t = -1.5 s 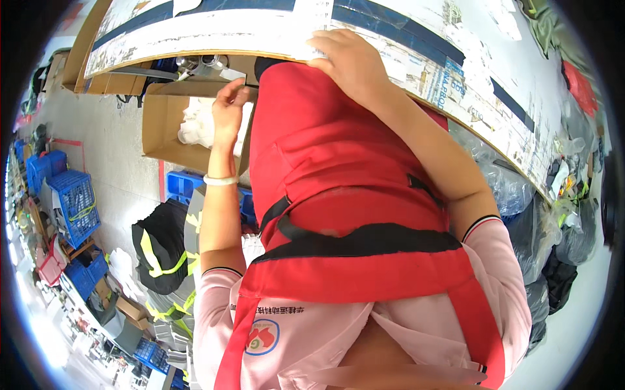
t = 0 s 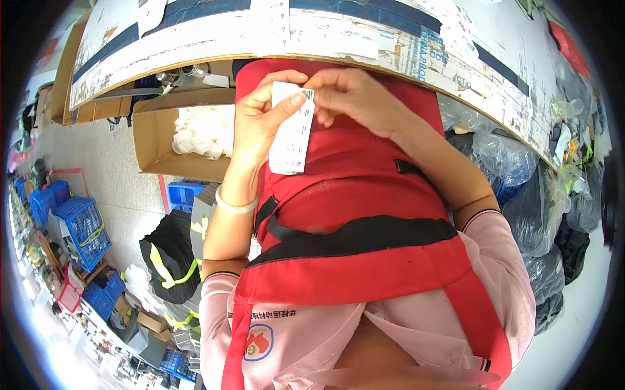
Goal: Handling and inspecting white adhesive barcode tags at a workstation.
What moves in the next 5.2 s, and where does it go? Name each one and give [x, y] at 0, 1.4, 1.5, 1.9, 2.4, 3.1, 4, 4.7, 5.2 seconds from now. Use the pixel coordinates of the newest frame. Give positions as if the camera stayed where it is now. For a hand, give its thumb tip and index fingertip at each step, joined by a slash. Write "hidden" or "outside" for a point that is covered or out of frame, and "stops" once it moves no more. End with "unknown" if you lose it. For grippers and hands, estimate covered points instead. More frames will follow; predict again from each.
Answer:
white barcode label backing strip: [291, 129] [319, 110] [318, 109] [320, 109] [321, 111] [321, 113] [320, 114] [321, 117] [310, 115]
white barcode tag: [301, 94] [352, 41] [350, 41] [347, 42] [346, 43] [344, 44] [457, 46] hidden hidden
white barcode tag: hidden [325, 78] [326, 77] [328, 79] [328, 80] [328, 82] [330, 83] [327, 88] [354, 42]
white barcode tag: [297, 113] [325, 96] [325, 96] [328, 97] [328, 98] [328, 99] [328, 102] [328, 107] [314, 103]
white barcode tag: [295, 130] [324, 116] [324, 114] [326, 115] [327, 117] [326, 119] [327, 120] [327, 126] [316, 121]
white barcode tag: [292, 147] [323, 132] [323, 131] [324, 132] [325, 134] [325, 135] [324, 137] [325, 143] [317, 138]
white barcode tag: [290, 164] [321, 147] [321, 147] [322, 148] [322, 148] [323, 150] [323, 153] [322, 157] [317, 154]
left hand: [300, 93]/[304, 85] [300, 82]/[310, 79] [299, 81]/[310, 77] [303, 81]/[311, 77] [303, 82]/[313, 78] [302, 84]/[312, 81] [301, 83]/[310, 80] [308, 84]/[318, 83] [289, 70]/[302, 77]
right hand: [313, 94]/[305, 102] [366, 39]/[365, 44] [364, 39]/[364, 43] [361, 39]/[361, 43] [361, 39]/[361, 43] [359, 40]/[359, 44] [465, 49]/[469, 58] [340, 91]/[339, 85] [370, 40]/[367, 44]

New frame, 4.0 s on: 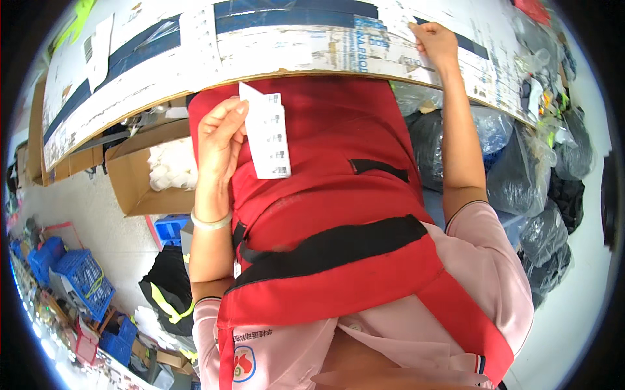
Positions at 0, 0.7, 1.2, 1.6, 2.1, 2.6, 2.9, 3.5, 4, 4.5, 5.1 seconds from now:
white barcode label backing strip: [266, 133] [265, 137] [259, 135] [260, 134] [260, 134] [261, 134] [262, 134] [261, 130] [258, 133] [258, 129] [276, 141]
white barcode tag: [269, 99] [264, 107] [286, 52] [280, 54] [279, 53] [278, 52] [278, 52] [285, 54] [398, 31] hidden hidden
white barcode tag: [274, 155] [274, 161] [269, 156] [270, 155] [271, 155] [272, 156] [272, 155] [272, 151] [271, 152] [272, 147] [284, 147]
white barcode tag: [276, 171] [275, 176] [274, 172] [274, 170] [275, 172] [274, 171] [275, 171] [276, 168] [275, 170] [276, 164] [288, 158]
left hand: [240, 107]/[248, 101] [245, 108]/[255, 103] [229, 97]/[243, 99] [230, 94]/[245, 97] [232, 95]/[246, 98] [232, 95]/[247, 98] [233, 95]/[247, 97] [230, 91]/[244, 94] [224, 95]/[241, 93] [223, 91]/[235, 83] [275, 126]/[274, 112]
right hand: [409, 27]/[416, 35] [278, 107]/[276, 101] [301, 45]/[300, 49] [290, 47]/[294, 51] [289, 46]/[294, 50] [293, 45]/[298, 51] [293, 45]/[298, 51] [300, 46]/[300, 49] [409, 29]/[413, 32] [270, 126]/[273, 127] [276, 108]/[275, 104]

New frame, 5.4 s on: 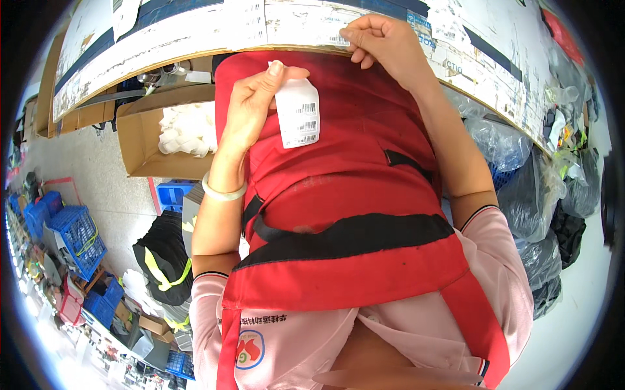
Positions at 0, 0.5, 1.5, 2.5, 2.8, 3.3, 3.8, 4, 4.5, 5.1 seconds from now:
white barcode label backing strip: [297, 109] [294, 105] [295, 106] [300, 102] [312, 94] [304, 99] stops
white barcode tag: [304, 108] [300, 104] [300, 102] [306, 84] [308, 79] [298, 87] [328, 35] [329, 27] stops
white barcode tag: [306, 125] [303, 120] [303, 120] [315, 104] [319, 98] [312, 104] [313, 114] stops
white barcode tag: [305, 139] [304, 135] [304, 135] [323, 136] [327, 114] [318, 120] [316, 133] [308, 130] stops
left hand: [278, 65]/[305, 75] [282, 65]/[298, 67] [284, 65]/[299, 66] [291, 84]/[295, 70] [298, 78]/[305, 66] [305, 96]/[308, 84] [280, 67]/[304, 80] [283, 67]/[304, 77] [289, 70]/[305, 78] [291, 73]/[306, 81]
right hand: [345, 32]/[345, 36] [345, 23]/[347, 30] [341, 25]/[344, 31] [417, 32]/[417, 28] [320, 84]/[319, 89] [320, 81]/[320, 78] [340, 31]/[339, 33] [346, 24]/[348, 30] stops

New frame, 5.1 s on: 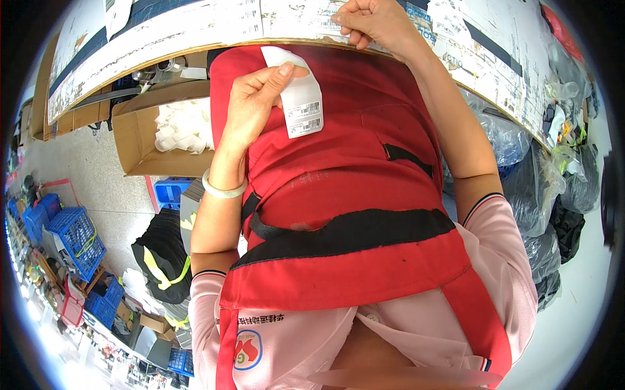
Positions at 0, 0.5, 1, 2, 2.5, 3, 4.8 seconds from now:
white barcode label backing strip: [299, 94] [299, 93] [295, 90] [299, 90] [294, 90] [286, 82] [287, 92]
white barcode tag: [322, 19] [321, 22] [316, 43] [441, 15] hidden hidden hidden
white barcode tag: [306, 108] [306, 108] [305, 102] [306, 107] [299, 100] [292, 91] [325, 22]
white barcode tag: [307, 125] [307, 124] [309, 117] [311, 123] [303, 123] [305, 107] [302, 122]
left hand: [287, 67]/[303, 75] [288, 67]/[304, 75] [283, 63]/[299, 66] [290, 74]/[301, 64] [287, 72]/[293, 61] [297, 97]/[302, 94] [278, 79]/[297, 85]
right hand: [339, 17]/[343, 24] [337, 17]/[342, 24] [337, 32]/[339, 38] [447, 25]/[446, 21] [325, 114]/[322, 111] [315, 88]/[312, 87] [337, 18]/[338, 23]

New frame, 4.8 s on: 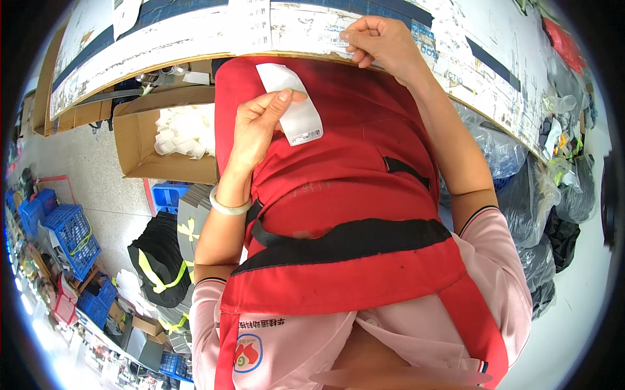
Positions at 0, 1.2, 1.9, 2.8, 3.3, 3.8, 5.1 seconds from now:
white barcode label backing strip: [293, 105] [291, 108] [303, 116] [288, 88] [288, 93] [290, 95] [286, 89]
white barcode tag: [332, 37] [318, 85] [452, 47] hidden hidden hidden hidden
white barcode tag: [307, 136] [307, 138] [317, 142] [314, 113] [336, 40] [332, 36] [313, 90]
left hand: [285, 93]/[302, 99] [293, 97]/[297, 91] [311, 125]/[309, 93] [302, 107]/[312, 110] [289, 95]/[304, 105] [292, 98]/[305, 106] [296, 98]/[304, 96]
right hand: [344, 34]/[345, 38] [345, 64]/[340, 55] [443, 45]/[444, 37] [329, 100]/[327, 99] [349, 36]/[348, 39] [345, 32]/[344, 37] [333, 83]/[328, 83]

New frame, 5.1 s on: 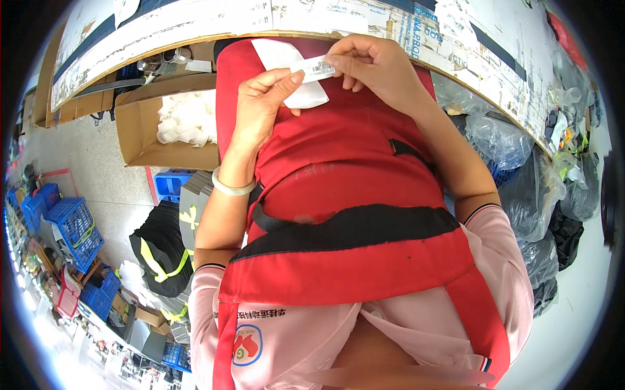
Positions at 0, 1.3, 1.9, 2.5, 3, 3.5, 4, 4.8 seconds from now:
white barcode label backing strip: [287, 68] [190, 110] hidden hidden hidden hidden hidden hidden
stack of white tags: [342, 21] [342, 21] [340, 25] [329, 26] [328, 31] [328, 30] stops
white barcode tag: [314, 68] [456, 26] hidden hidden hidden hidden hidden hidden
left hand: [297, 77]/[306, 75] [184, 116]/[186, 110] [256, 63]/[258, 53] [308, 31]/[307, 9] [319, 39]/[322, 16] [321, 37]/[326, 16] [323, 33]/[327, 5] [328, 30]/outside
right hand: [335, 60]/[330, 61] [453, 24]/[457, 16] [340, 34]/[344, 9] [353, 28]/[359, 11] [345, 37]/[348, 17] [344, 36]/[344, 17] [342, 31]/[345, 18] [340, 30]/[344, 18]

